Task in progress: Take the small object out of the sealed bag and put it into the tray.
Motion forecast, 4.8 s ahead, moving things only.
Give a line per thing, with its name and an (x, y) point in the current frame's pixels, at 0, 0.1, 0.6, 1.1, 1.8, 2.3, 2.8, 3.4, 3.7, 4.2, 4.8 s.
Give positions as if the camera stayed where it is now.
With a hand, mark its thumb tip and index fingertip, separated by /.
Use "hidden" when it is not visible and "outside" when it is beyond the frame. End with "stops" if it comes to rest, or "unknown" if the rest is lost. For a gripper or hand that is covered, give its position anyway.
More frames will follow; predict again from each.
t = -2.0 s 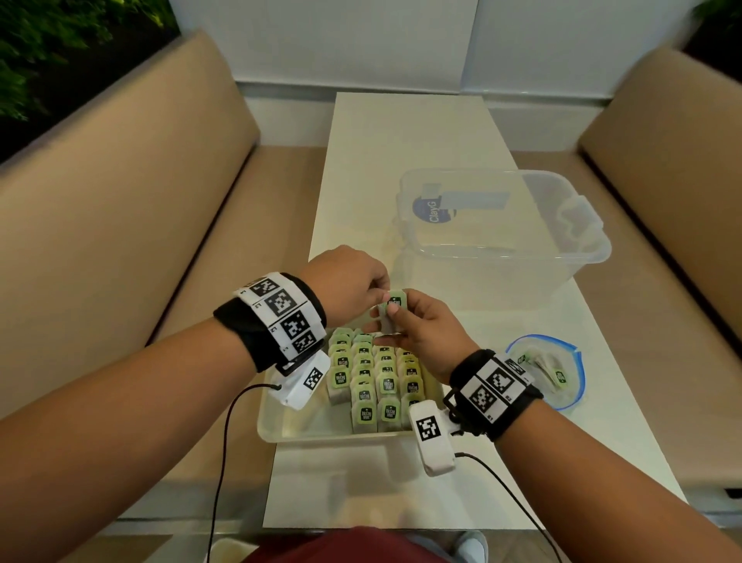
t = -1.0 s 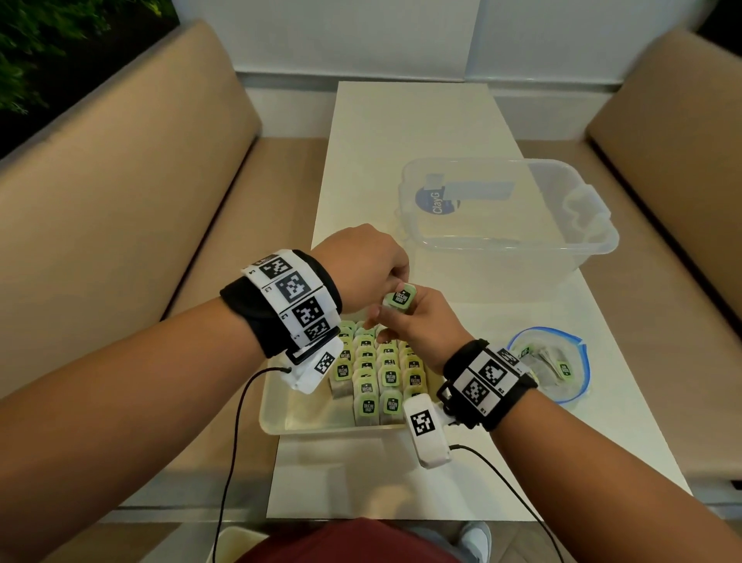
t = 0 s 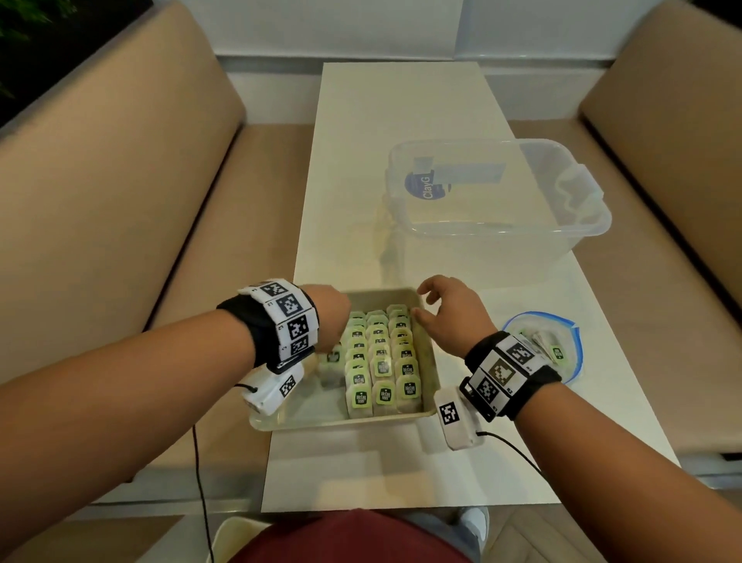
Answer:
clear zip bag with blue seal: (544, 345) (544, 345) (544, 345) (549, 365) (554, 368) (575, 372) (554, 350) (549, 352) stops
small green-labelled packet: (333, 360) (328, 383) (334, 376) stops
small green-labelled packet: hidden hidden hidden hidden (565, 358) (587, 339) (620, 337) (617, 323) (597, 305) (506, 283) (397, 271)
small green-labelled packet: hidden hidden hidden hidden hidden hidden hidden (639, 316) (625, 310) (497, 286) (330, 325)
left hand: (326, 342)/(321, 342) (323, 364)/(322, 358) (329, 357)/(318, 341) (547, 324)/(550, 326) (543, 352)/(542, 354) (569, 328)/(567, 335) (564, 354)/(562, 370) (601, 319)/(605, 315) (589, 303)/(585, 298) (474, 276)/(462, 273) (326, 316)/(331, 314)
right hand: (414, 306)/(418, 291) (416, 319)/(422, 296) (417, 324)/(430, 300) (560, 345)/(562, 336) (563, 379)/(566, 362) (587, 352)/(600, 359) (617, 344)/(599, 343) (586, 332)/(583, 328) (562, 320)/(560, 320) (463, 289)/(488, 309) (383, 284)/(386, 273)

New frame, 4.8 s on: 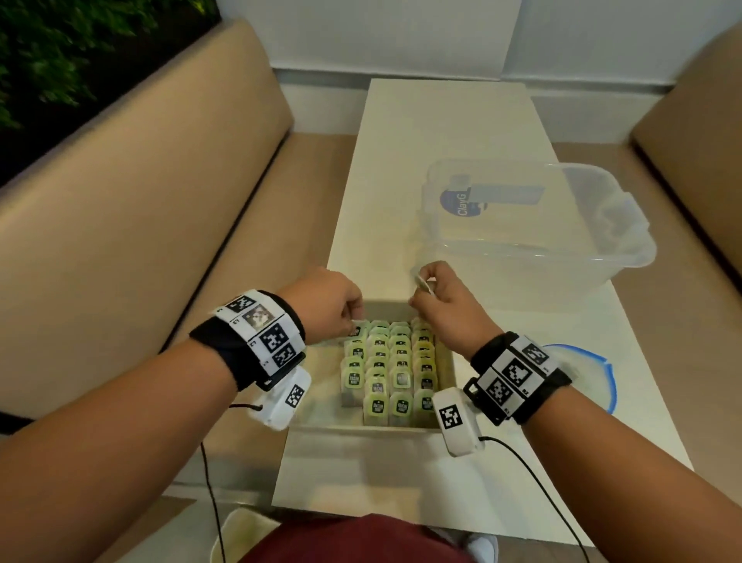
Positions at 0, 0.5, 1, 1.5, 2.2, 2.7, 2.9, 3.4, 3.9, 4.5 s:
clear zip bag with blue seal: (583, 374) (583, 374) (583, 374) (583, 374) (583, 374) (575, 392) (573, 388) (573, 389) (579, 387) (579, 387)
small green-labelled packet: (425, 284) (432, 319) (405, 317) (364, 339) (353, 406) stops
small green-labelled packet: (356, 331) (356, 389) (354, 389) (354, 389) hidden hidden hidden hidden hidden hidden
small green-labelled packet: hidden hidden hidden hidden hidden hidden hidden (566, 373) (602, 350) (615, 335)
left hand: (352, 322)/(358, 320) (350, 382)/(343, 372) (416, 297)/(405, 302) (361, 324)/(366, 327) (372, 376)/(361, 365) (568, 362)/(569, 362) (552, 372)/(548, 373) (566, 364)/(558, 363) (609, 359)/(595, 349) (579, 344)/(567, 345)
right hand: (411, 296)/(415, 286) (428, 327)/(426, 328) (402, 327)/(400, 326) (417, 324)/(428, 310) (459, 343)/(459, 337) (599, 374)/(612, 366) (594, 390)/(601, 363) (598, 378)/(582, 349) (594, 357)/(596, 366) (603, 339)/(600, 346)

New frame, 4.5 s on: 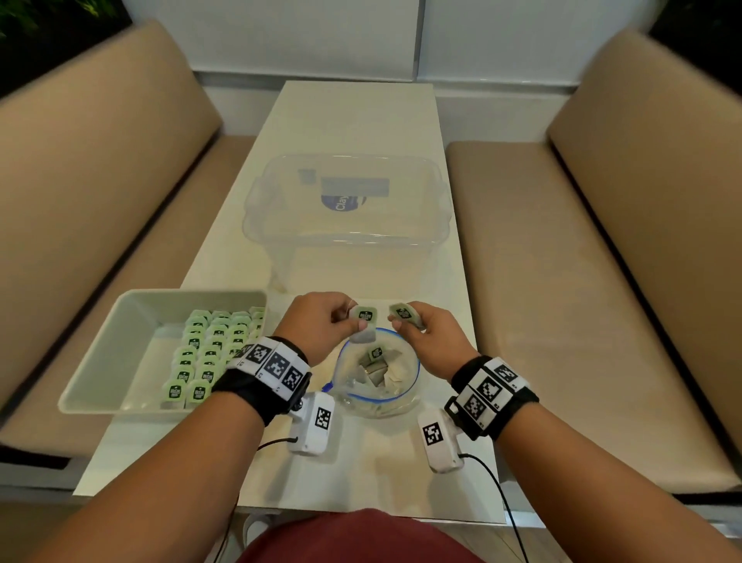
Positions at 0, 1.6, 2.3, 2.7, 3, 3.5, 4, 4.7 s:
small green-labelled packet: (405, 313) (231, 318) (193, 303) (171, 302) (177, 307) (186, 316) (193, 322) (183, 315)
small green-labelled packet: (363, 319) hidden (177, 329) stops
left hand: (365, 323)/(355, 324) (152, 310)/(149, 315) (170, 290)/(175, 285) (154, 293)/(162, 293) (156, 312)/(158, 308) (155, 324)/(147, 325) (178, 339)/(169, 340) (362, 337)/(370, 339)
right hand: (393, 318)/(392, 324) (215, 325)/(220, 328) (186, 308)/(179, 319) (208, 302)/(217, 294) (256, 316)/(265, 309) (267, 326)/(264, 324) (265, 324)/(263, 322) (394, 329)/(385, 326)

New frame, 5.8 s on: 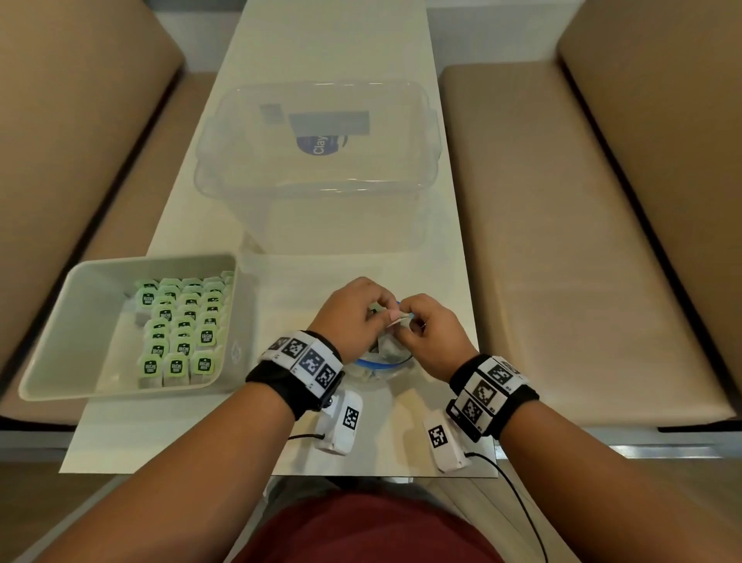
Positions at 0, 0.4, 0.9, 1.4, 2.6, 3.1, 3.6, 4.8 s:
clear zip bag with blue seal: (380, 358) (391, 343) (369, 333) stops
small green-labelled packet: (398, 320) (419, 303) (418, 298) (335, 266) hidden (183, 270) (145, 275) (136, 320)
small green-labelled packet: hidden hidden (399, 294) (259, 250) hidden hidden (84, 311) hidden
left hand: (395, 310)/(395, 314) (383, 317)/(389, 318) (403, 290)/(405, 286) (257, 247)/(256, 242) (114, 306)/(106, 308) unknown
right hand: (393, 326)/(394, 319) (412, 306)/(425, 313) (400, 302)/(413, 306) (337, 252)/(343, 261) (156, 246)/(160, 252) (170, 270)/(170, 272) (128, 277)/(129, 279) (240, 281)/(256, 247)

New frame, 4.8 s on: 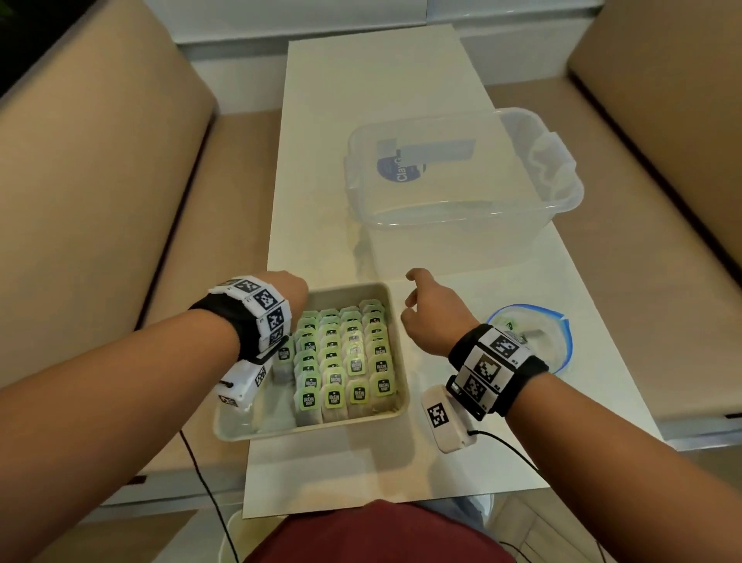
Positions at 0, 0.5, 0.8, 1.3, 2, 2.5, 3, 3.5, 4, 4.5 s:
clear zip bag with blue seal: (532, 337) (525, 348) (529, 338) (513, 315) (515, 326) (518, 325) (523, 334) (518, 340) (526, 334) (526, 334)
small green-labelled packet: hidden hidden hidden hidden hidden hidden hidden (528, 318) (540, 278) (495, 278)
left hand: (291, 317)/(285, 311) (505, 328)/(482, 332) (486, 314)/(489, 305) (497, 336)/(476, 290) (528, 354)/(472, 298) (524, 358)/(482, 296) (534, 326)/(506, 312) (521, 317)/(521, 322) (529, 291)/(536, 289) (490, 280)/(483, 279)
right hand: (407, 308)/(408, 274) (535, 326)/(528, 315) (545, 311)/(546, 315) (533, 311)/(534, 310) (550, 333)/(544, 312) (546, 328)/(536, 311) (524, 313)/(529, 318) (538, 309)/(538, 290) (534, 291)/(525, 280) (480, 301)/(479, 292)

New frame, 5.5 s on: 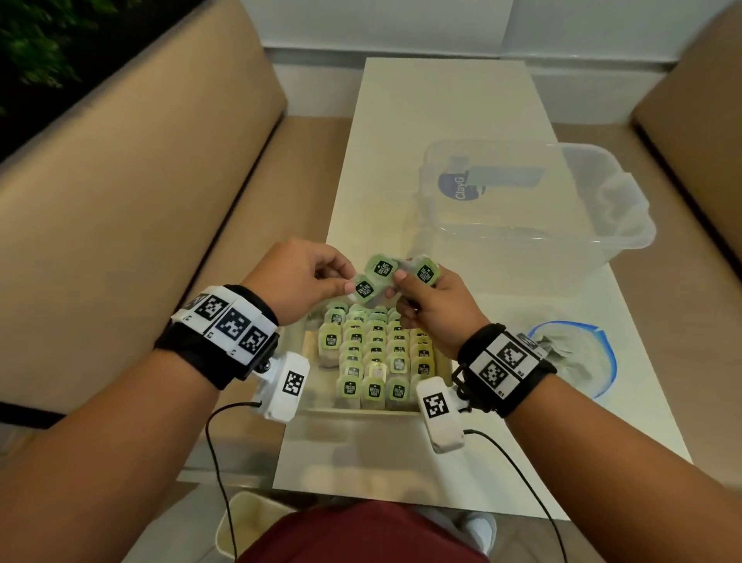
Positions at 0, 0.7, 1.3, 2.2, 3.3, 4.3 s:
small green-labelled packet: (365, 290) (347, 284) (381, 303) (330, 350) hidden hidden
small green-labelled packet: (383, 269) (375, 277) (396, 267) (436, 263) (396, 287) (322, 376)
small green-labelled packet: (424, 273) (420, 281) (441, 266) (470, 262) (428, 285) (413, 276)
left hand: (354, 287)/(354, 280) (345, 272)/(354, 271) (374, 292)/(377, 287) (329, 338)/(333, 337) (392, 259)/(383, 268) (332, 351)/(334, 344)
right hand: (397, 274)/(387, 269) (390, 288)/(388, 289) (405, 269)/(399, 272) (440, 279)/(424, 277) (396, 302)/(396, 303) (410, 290)/(405, 288)

